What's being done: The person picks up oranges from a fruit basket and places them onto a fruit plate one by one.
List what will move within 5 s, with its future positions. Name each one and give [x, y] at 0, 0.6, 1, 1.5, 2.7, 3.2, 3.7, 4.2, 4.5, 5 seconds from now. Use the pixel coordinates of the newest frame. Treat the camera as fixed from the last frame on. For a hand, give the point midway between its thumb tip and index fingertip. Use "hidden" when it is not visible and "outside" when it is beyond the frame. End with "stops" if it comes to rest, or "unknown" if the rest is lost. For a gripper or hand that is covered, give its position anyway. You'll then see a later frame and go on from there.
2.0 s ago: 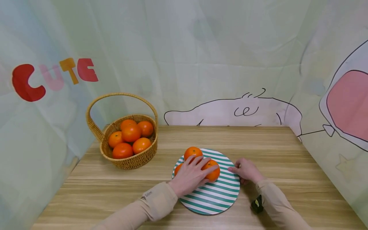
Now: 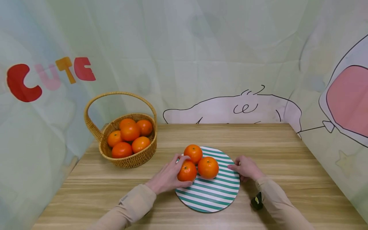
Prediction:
large orange: [130, 132] [130, 132] [131, 130] [131, 129] [132, 129] [157, 141] [188, 166] [200, 180] [200, 185] [200, 189]
left hand: [185, 170] [153, 135] [130, 127] [130, 127] [130, 125] [154, 137] [185, 163] [197, 179] [197, 184] [198, 188]

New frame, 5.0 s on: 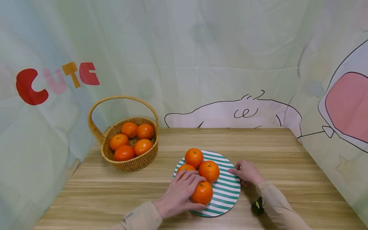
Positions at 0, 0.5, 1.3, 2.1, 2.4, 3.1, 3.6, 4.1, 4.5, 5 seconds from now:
left hand: [199, 192] [199, 193] [198, 194] [199, 192] [189, 184] [144, 154] [132, 146] [136, 147] [138, 146] [140, 144]

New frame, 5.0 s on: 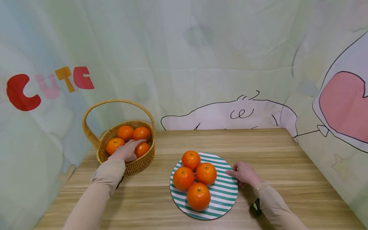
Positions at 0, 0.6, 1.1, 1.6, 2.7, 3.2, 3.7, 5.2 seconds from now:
bright orange: [141, 149] [139, 148] [137, 146] [134, 142] [130, 139] [131, 135] [138, 134] [158, 132]
left hand: [136, 148] [135, 147] [135, 144] [131, 141] [127, 138] [128, 133] [134, 133] [156, 128]

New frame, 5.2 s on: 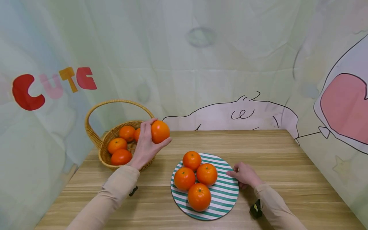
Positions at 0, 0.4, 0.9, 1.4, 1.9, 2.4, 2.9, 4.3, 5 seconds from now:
bright orange: [159, 132] [165, 132] [170, 134] [173, 135] [173, 134] [176, 135] [181, 134] [212, 149] [212, 154]
left hand: [158, 128] [163, 129] [168, 131] [171, 130] [171, 130] [173, 130] [179, 130] [209, 147] [209, 153]

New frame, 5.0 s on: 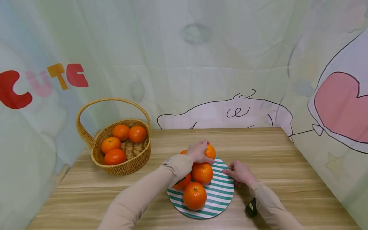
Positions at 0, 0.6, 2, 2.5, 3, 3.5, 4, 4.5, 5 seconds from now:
left hand: [205, 152] [203, 152] [182, 138] [150, 119] [129, 123] [127, 126] [129, 130] [130, 132] [130, 133]

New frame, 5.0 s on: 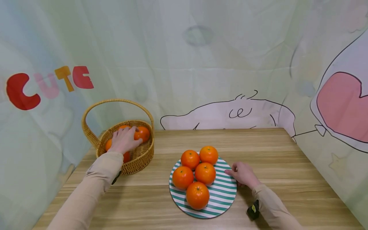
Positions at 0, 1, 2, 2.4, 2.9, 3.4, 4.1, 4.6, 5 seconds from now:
left hand: [134, 133] [134, 136] [137, 140] [137, 141] [137, 144] [137, 145] [136, 145] [130, 149] [126, 153]

